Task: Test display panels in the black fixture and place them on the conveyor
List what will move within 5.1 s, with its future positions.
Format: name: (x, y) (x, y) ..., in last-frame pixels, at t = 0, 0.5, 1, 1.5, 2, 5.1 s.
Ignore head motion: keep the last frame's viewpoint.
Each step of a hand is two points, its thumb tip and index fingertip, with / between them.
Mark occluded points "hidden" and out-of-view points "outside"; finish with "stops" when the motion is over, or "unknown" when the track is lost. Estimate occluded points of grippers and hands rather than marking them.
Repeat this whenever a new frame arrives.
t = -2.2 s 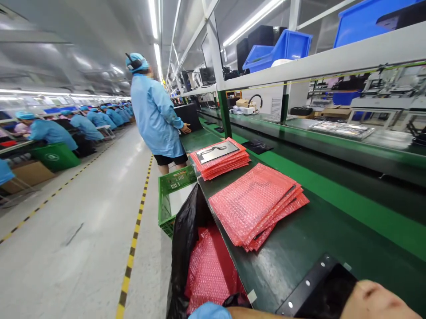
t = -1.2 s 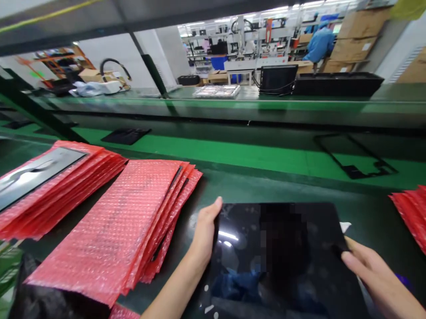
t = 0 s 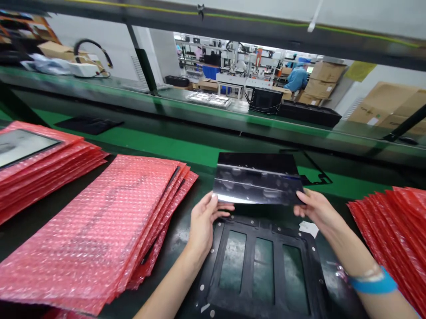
black glossy display panel: (257, 179) (219, 152) (207, 166) stops
thin black plastic frame: (310, 168) (310, 168) (290, 168) (266, 204) (269, 271) hidden
pink bubble wrap bag: (93, 226) (93, 226) (93, 226) (93, 226) (95, 235) hidden
left hand: (224, 195)/(223, 196) (211, 194)/(215, 190) (218, 197)/(218, 193) (200, 197)/(199, 187) (117, 229)/(112, 225) unknown
right hand: (292, 194)/(291, 198) (260, 162)/(263, 163) (289, 176)/(291, 170) (282, 215)/(274, 203) (311, 305)/(298, 304) (303, 266)/(299, 269)

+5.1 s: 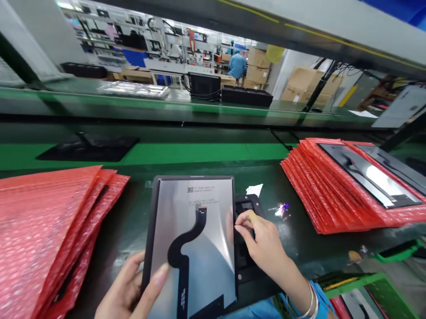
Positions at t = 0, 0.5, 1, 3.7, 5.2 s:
black glossy display panel: hidden hidden (196, 232) (239, 238) (221, 239)
right hand: (239, 225)/(237, 228) (279, 204)/(280, 210) (236, 250)/(220, 234) (263, 210)/(277, 220) (251, 195)/(261, 208)

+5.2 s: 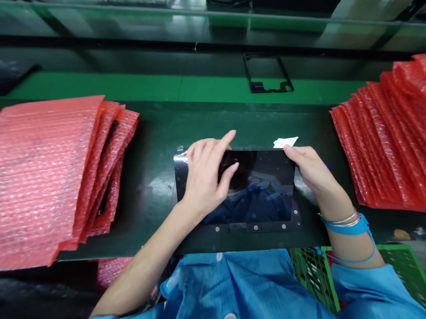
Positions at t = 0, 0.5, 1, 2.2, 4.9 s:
black glossy display panel: (236, 186) (229, 177) (213, 146) outside outside
thin black plastic frame: (268, 74) (268, 74) (268, 74) (218, 76) (242, 197)
left hand: (232, 162)/(230, 133) (176, 138)/(171, 150) (154, 124)/(158, 136) (140, 153)/(169, 159) outside
right hand: (280, 146)/(288, 163) (282, 145)/(282, 162) (263, 159)/(266, 165) (189, 89)/(197, 84) unknown

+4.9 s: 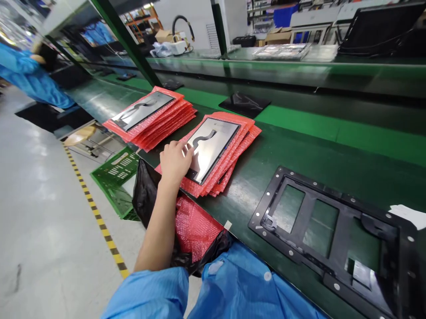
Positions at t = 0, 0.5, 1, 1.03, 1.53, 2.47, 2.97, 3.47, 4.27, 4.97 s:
black glossy display panel: (208, 148) (218, 158) (237, 177) (250, 186) (314, 208) (321, 205) (424, 210) (364, 250) (348, 242) (326, 228)

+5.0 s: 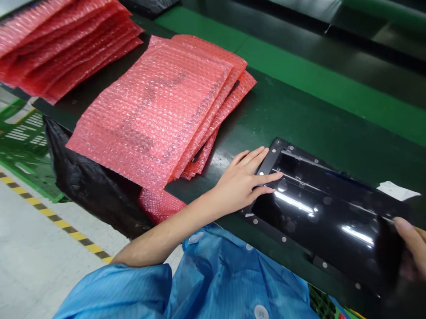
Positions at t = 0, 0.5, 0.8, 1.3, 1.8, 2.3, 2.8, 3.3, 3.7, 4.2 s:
black glossy display panel: (329, 217) (340, 206) (349, 201) (377, 211) outside hidden outside hidden hidden hidden
thin black plastic frame: outside outside outside outside outside outside outside outside outside (391, 84)
left hand: (273, 190)/(282, 177) (357, 286)/(369, 254) (362, 295)/(368, 259) (347, 267)/(366, 248) (347, 176)/(349, 158) (320, 128)/(307, 121) (290, 97)/(272, 110) (350, 128)/(318, 136) (297, 94)/(282, 109) (271, 112)/(282, 130)

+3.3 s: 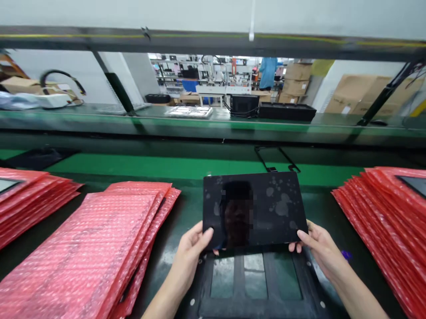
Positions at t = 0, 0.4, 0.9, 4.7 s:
black glossy display panel: (253, 211) (180, 199) (140, 189) (140, 189)
thin black plastic frame: (277, 159) (277, 159) (263, 166) (277, 288)
left hand: (218, 228)/(219, 230) (186, 221)/(193, 221) (182, 231)/(204, 229) (164, 310)/(154, 292)
right hand: (295, 231)/(290, 233) (253, 194)/(258, 196) (233, 168)/(235, 170) (295, 305)/(291, 293)

